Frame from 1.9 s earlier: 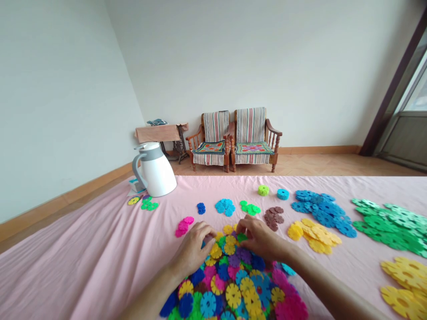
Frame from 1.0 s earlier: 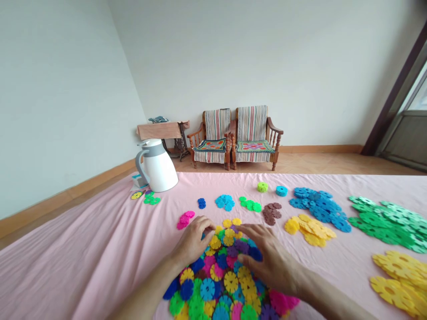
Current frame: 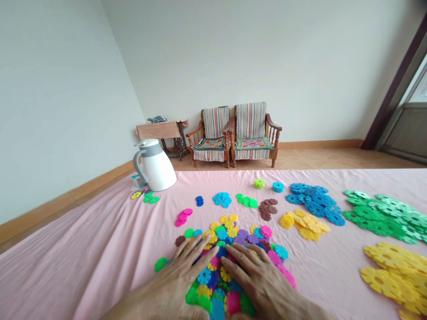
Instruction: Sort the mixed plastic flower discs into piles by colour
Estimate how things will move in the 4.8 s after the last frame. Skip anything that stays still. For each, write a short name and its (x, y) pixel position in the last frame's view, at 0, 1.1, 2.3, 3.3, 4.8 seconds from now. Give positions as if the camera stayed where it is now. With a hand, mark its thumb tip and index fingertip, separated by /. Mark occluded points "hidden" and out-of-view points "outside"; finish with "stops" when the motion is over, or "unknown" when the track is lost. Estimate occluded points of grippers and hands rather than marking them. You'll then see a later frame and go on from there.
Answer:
heap of mixed-colour flower discs: (223, 271) (222, 264) (224, 260) (232, 260) (232, 260)
left hand: outside/(216, 253) (227, 226)/(237, 221) (215, 217)/(220, 215) (237, 221)/(238, 223) (216, 227)/(221, 230)
right hand: (234, 319)/(221, 261) (260, 248)/(252, 248) (261, 249)/(256, 254) (280, 228)/(282, 236) (284, 223)/(280, 224)

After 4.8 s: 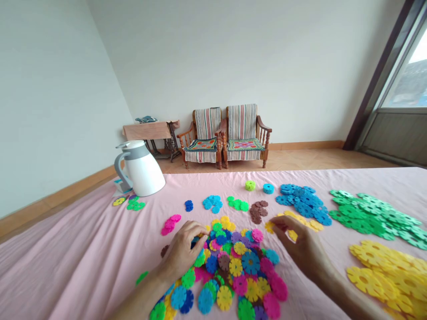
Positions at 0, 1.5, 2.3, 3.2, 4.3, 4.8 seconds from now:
large blue flower disc: (250, 262) (290, 212) hidden hidden hidden hidden
left hand: (206, 235)/(210, 237) (206, 235)/(211, 238) (206, 236)/(211, 238) (240, 255)/(241, 252) (260, 239)/(267, 233) (251, 230)/(258, 234)
right hand: (275, 227)/(271, 228) (292, 214)/(293, 218) (284, 260)/(273, 254) (262, 262)/(254, 258) (274, 237)/(273, 242) (274, 238)/(271, 242)

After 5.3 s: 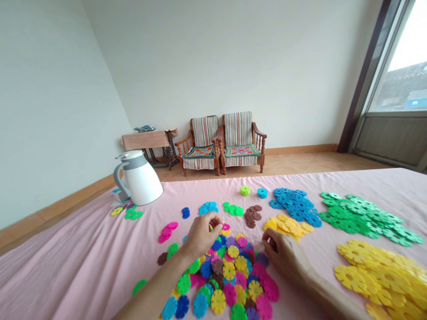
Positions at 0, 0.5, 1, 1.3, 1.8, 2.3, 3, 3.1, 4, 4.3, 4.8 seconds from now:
heap of mixed-colour flower discs: (219, 276) (219, 276) (219, 276) (219, 276) (219, 276) (219, 276) (209, 278) (209, 279) (213, 279) (216, 278) (219, 281)
pink flower disc: (211, 228) (173, 225) hidden hidden hidden hidden hidden hidden hidden hidden hidden
pink flower disc: (242, 242) (242, 242) (242, 242) (243, 240) (239, 242) (198, 221) hidden hidden hidden hidden hidden
left hand: (220, 225)/(222, 228) (171, 218)/(173, 219) (237, 237)/(243, 236) (244, 243)/(248, 245) (241, 248)/(242, 243) (198, 220)/(199, 221) (159, 265)/(168, 258) (166, 261)/(174, 256) outside/(169, 281) (173, 293)/(186, 271) (208, 240)/(218, 235)

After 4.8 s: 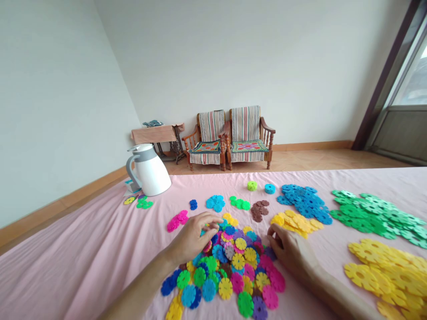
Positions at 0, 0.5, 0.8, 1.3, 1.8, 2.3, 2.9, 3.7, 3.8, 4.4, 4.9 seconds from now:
yellow flower disc: (250, 255) (250, 255) (250, 255) (262, 242) (290, 234) hidden hidden hidden hidden hidden hidden
yellow flower disc: hidden hidden hidden (250, 258) (250, 258) (250, 259) (303, 222) hidden hidden hidden hidden
light blue flower disc: (252, 236) (252, 236) (252, 236) (252, 236) (252, 236) (252, 236) (252, 236) (252, 236) (250, 235) (218, 205) hidden
left hand: (214, 230)/(225, 226) (204, 226)/(210, 226) stops
right hand: (271, 239)/(269, 241) (266, 238)/(267, 243) (252, 260)/(248, 253) (265, 237)/(263, 244) (275, 228)/(272, 231) (255, 261)/(252, 260) (291, 219)/(287, 220) (255, 249)/(246, 247) (255, 242)/(247, 242) (229, 205)/(226, 203) (257, 233)/(252, 231)

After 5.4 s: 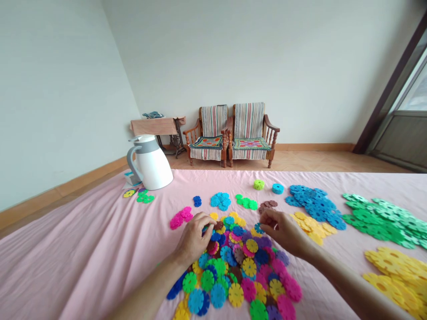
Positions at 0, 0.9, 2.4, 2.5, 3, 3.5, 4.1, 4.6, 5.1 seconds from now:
yellow flower disc: (249, 267) (249, 267) (250, 269) (259, 260) (296, 225) hidden hidden hidden hidden
yellow flower disc: (252, 245) (252, 245) (252, 245) (252, 245) (252, 245) (255, 244) (279, 235) (298, 228) hidden
right hand: (264, 227)/(263, 230) (232, 220)/(230, 217) (258, 274)/(253, 268) (259, 260)/(259, 263) (295, 224)/(291, 225) (255, 248)/(247, 245) (257, 245)/(253, 249) (292, 221)/(291, 226) (258, 236)/(254, 234)

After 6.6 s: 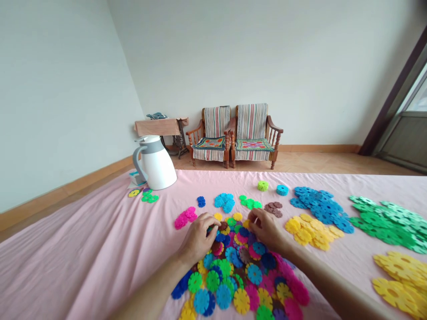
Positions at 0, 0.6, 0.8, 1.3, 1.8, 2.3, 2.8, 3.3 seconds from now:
yellow flower disc: (248, 224) (317, 232) hidden hidden hidden hidden hidden hidden
pink flower disc: hidden hidden hidden hidden hidden (223, 244) (213, 215) hidden
left hand: (216, 227)/(222, 229) (217, 226)/(223, 228) (217, 225)/(222, 228) (232, 239)/(237, 238) (244, 260)/(250, 253) (236, 246)/(236, 247) (223, 216)/(223, 216) (207, 224)/(210, 223)
right hand: (254, 224)/(250, 224) (304, 227)/(299, 231) (294, 233)/(307, 248) (287, 251)/(290, 260) (286, 250)/(284, 258) stops

